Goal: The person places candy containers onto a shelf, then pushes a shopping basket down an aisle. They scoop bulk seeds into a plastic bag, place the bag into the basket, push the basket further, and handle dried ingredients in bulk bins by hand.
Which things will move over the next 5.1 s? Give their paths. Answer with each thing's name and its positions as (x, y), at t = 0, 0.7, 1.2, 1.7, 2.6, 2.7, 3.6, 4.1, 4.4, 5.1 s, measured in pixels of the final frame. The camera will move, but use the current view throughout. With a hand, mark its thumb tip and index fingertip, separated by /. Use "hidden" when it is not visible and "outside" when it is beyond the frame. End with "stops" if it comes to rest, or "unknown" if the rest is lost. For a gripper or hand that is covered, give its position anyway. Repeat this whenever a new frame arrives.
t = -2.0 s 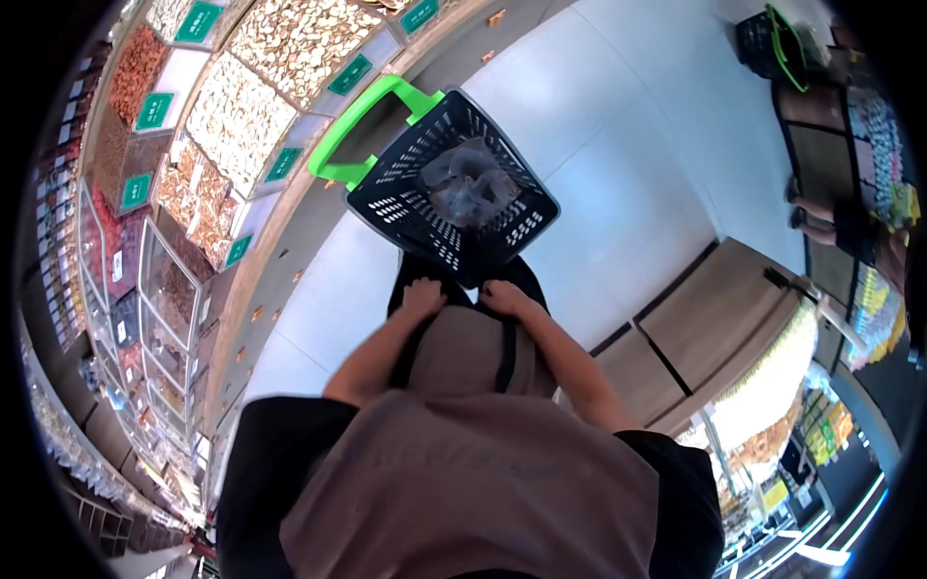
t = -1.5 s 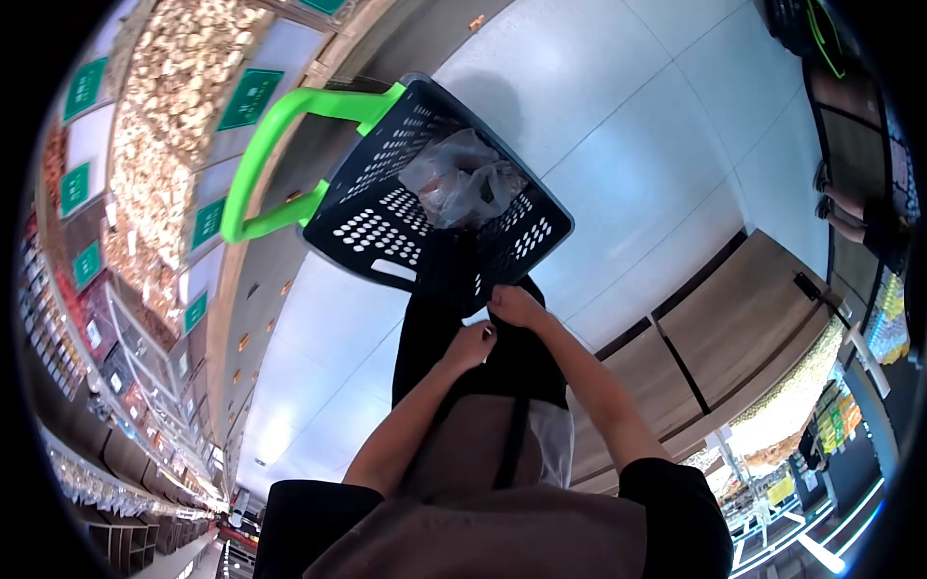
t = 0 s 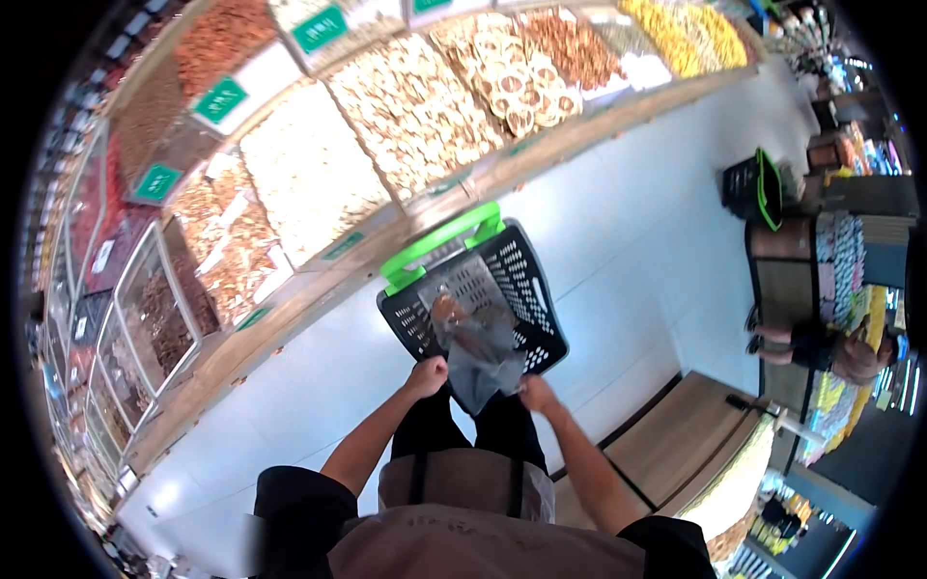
clear plastic bag of dried red pods: (479, 355) (482, 453) outside outside (225, 379) (203, 339) (159, 170) (132, 164) (127, 138) (171, 49)
left hand: (447, 373)/(444, 373) (437, 455)/(429, 444) (405, 518)/(401, 507) (338, 521)/(336, 508) (216, 450)/(218, 435) (198, 423)/(199, 408) (128, 221)/(154, 220) (112, 289)/(155, 242) (94, 215)/(132, 173) (114, 72)/(141, 61)
right hand: (519, 389)/(520, 388) (511, 480)/(514, 476) outside unknown

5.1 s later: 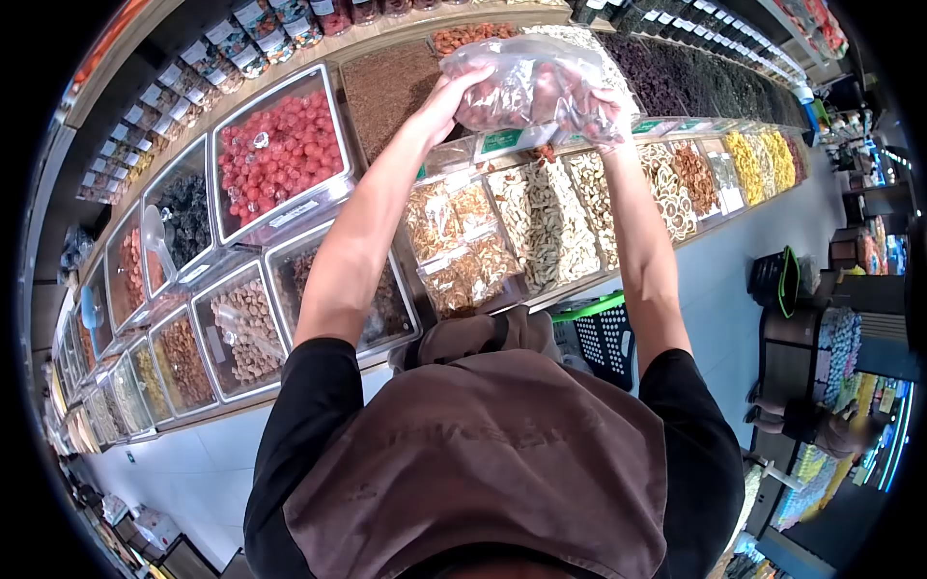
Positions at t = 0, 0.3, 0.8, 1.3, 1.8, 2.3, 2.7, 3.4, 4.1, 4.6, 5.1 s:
clear plastic bag of dried red pods: (533, 90) (531, 95) (349, 211) (279, 274) (303, 276) stops
left hand: (490, 64)/(492, 69) (496, 80)/(489, 70) (345, 283)/(316, 240) (298, 317)/(295, 313) (272, 294)/(254, 299) (487, 167)/(484, 163) (487, 166)/(487, 156) (470, 189)/(463, 183) (494, 138)/(490, 129) (513, 199)/(511, 190) (524, 194)/(524, 184)
right hand: (592, 90)/(564, 74) (598, 105)/(573, 85) (427, 211)/(375, 201) (327, 282)/(319, 280) (476, 229)/(471, 225) (492, 165)/(499, 161) (491, 168)/(499, 165) (488, 189)/(489, 183) (515, 155)/(520, 149) (532, 168)/(534, 160) (570, 161)/(579, 151)

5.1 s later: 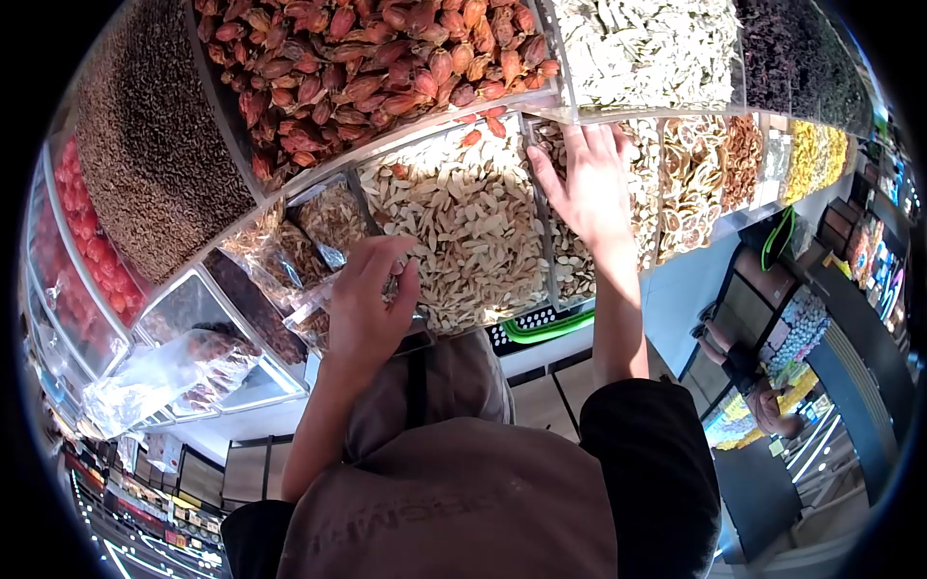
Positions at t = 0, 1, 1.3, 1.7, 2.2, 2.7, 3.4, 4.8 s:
left hand: (409, 267)/(410, 242) (468, 322)/(474, 305) (454, 337)/(457, 322) (458, 298)/(453, 286) (399, 187)/(389, 175) (401, 178)/(392, 168) (246, 177)/(190, 158) (291, 220)/(248, 206)
right hand: (536, 150)/(564, 121) (651, 285)/(615, 269) (655, 285)/(613, 264) (658, 290)/(614, 267) (504, 182)/(512, 166) (471, 149)/(482, 129) (475, 144)/(488, 130) (470, 133)/(480, 118)

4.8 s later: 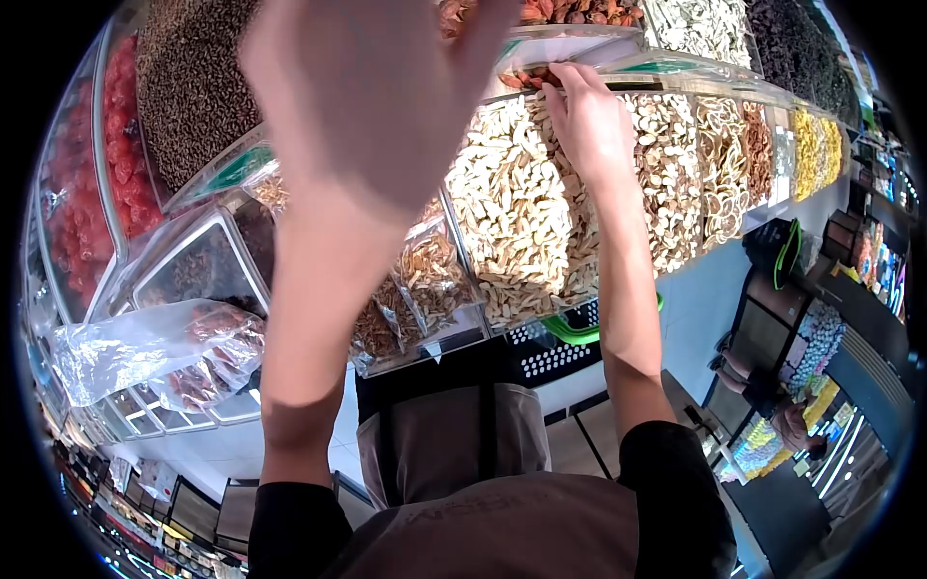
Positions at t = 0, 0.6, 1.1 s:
left hand: outside (502, 102)/(517, 79) (520, 100)/(515, 89)

